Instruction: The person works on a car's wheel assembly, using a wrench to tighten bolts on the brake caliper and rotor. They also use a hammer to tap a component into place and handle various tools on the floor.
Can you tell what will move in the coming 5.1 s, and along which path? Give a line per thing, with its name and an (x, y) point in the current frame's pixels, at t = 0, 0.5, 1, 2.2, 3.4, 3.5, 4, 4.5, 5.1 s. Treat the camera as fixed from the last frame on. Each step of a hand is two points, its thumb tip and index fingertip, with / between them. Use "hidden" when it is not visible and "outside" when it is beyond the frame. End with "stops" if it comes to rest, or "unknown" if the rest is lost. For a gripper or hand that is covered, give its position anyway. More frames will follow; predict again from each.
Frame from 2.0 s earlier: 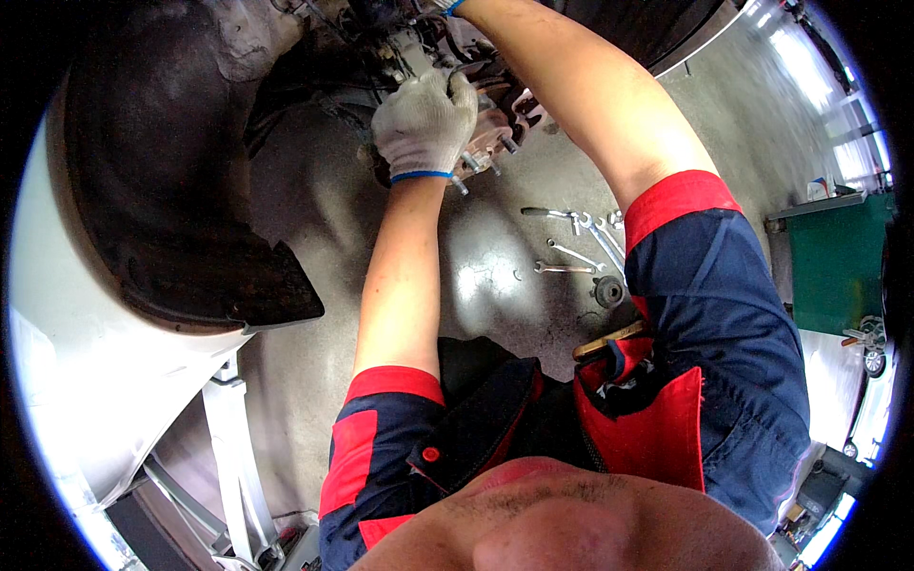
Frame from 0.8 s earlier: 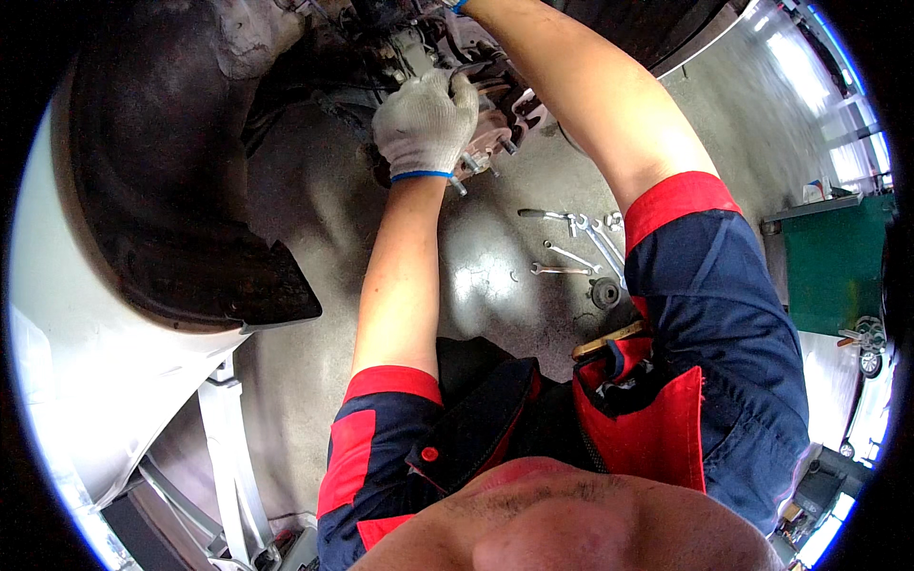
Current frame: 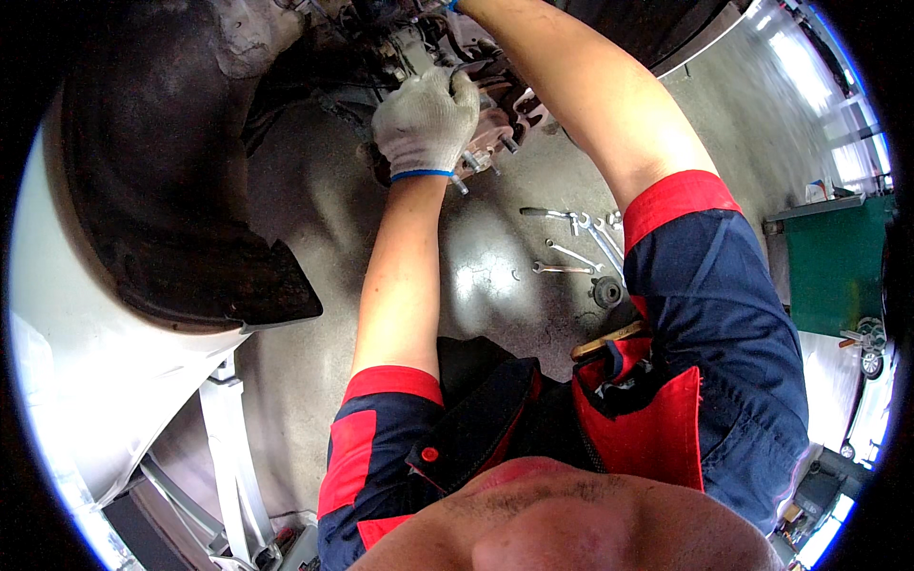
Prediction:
silver wrench: (428, 13) hidden hidden (435, 9) outside outside outside outside hidden
left hand: (461, 75)/(441, 90) (463, 74)/(442, 88) (463, 73)/(442, 87) (460, 74)/(444, 89) outside outside outside outside outside

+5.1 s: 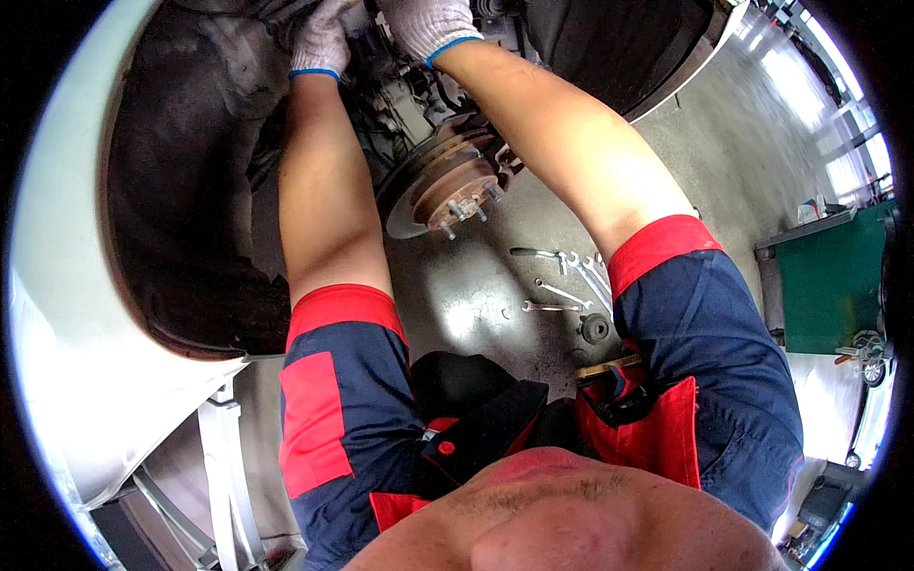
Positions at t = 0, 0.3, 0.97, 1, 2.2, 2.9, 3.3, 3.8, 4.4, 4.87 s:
right hand: outside outside outside outside outside outside/(359, 9) outside (420, 25)/outside (452, 102)/(438, 61) (460, 107)/(426, 74)

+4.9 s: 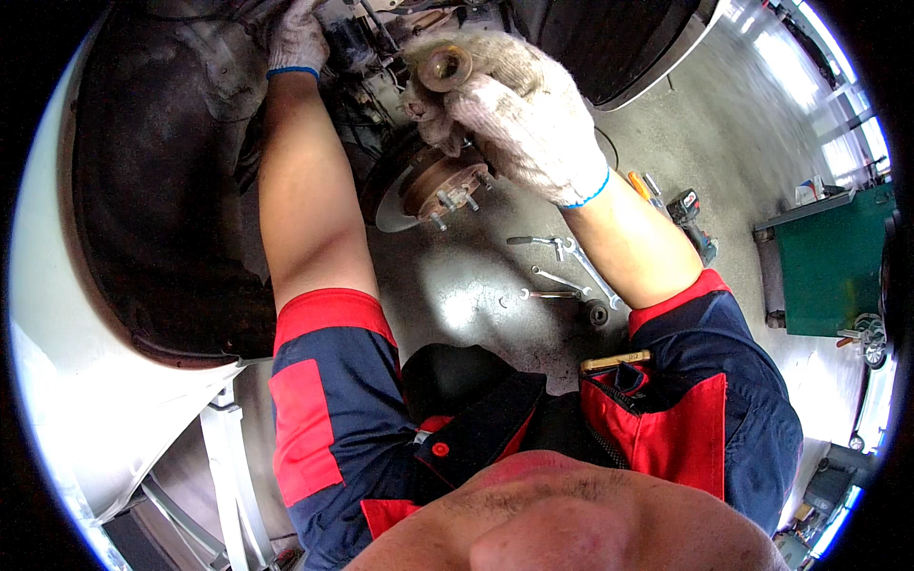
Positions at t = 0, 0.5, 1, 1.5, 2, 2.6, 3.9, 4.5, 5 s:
left hand: outside outside (391, 82)/(347, 91) (379, 89)/(338, 102) (386, 93)/(335, 103) (392, 89)/(345, 99) (384, 90)/(337, 101) (387, 88)/(344, 92) unknown
right hand: (444, 92)/(410, 62) (551, 70)/(520, 54) (402, 31)/(419, 35) (373, 57)/(387, 61) (364, 77)/(360, 70) (401, 64)/(395, 66) (396, 66)/(406, 64) (395, 52)/(407, 50) (389, 51)/(406, 57)

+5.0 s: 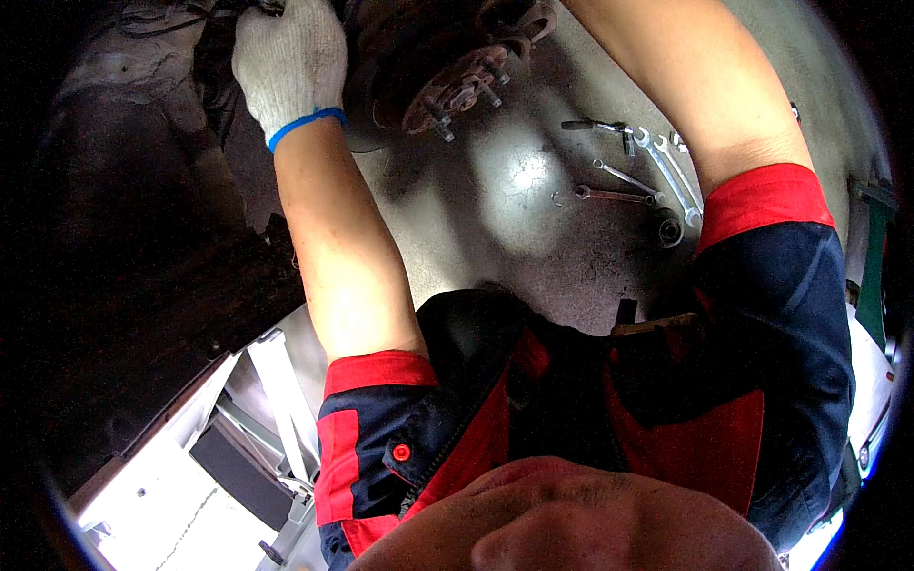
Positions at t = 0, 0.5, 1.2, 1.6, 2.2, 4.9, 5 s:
right hand: outside outside outside outside outside (527, 18)/(520, 6) (487, 25)/(477, 15)

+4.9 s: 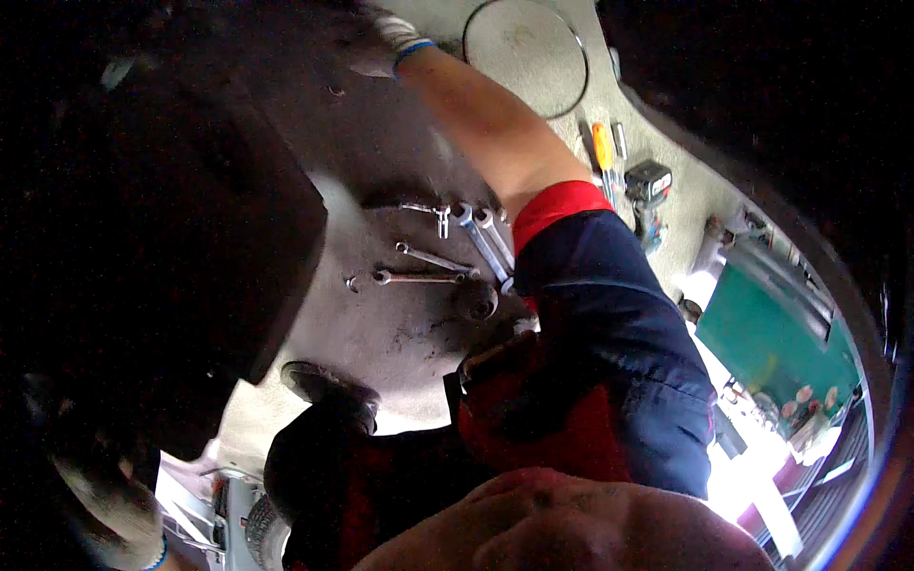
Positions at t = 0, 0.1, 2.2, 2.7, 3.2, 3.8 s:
right hand: (346, 40)/(344, 20) (291, 52)/(283, 35) (528, 129)/(536, 105) (520, 160)/(520, 150) (587, 251)/(588, 232) (607, 246)/(614, 226)

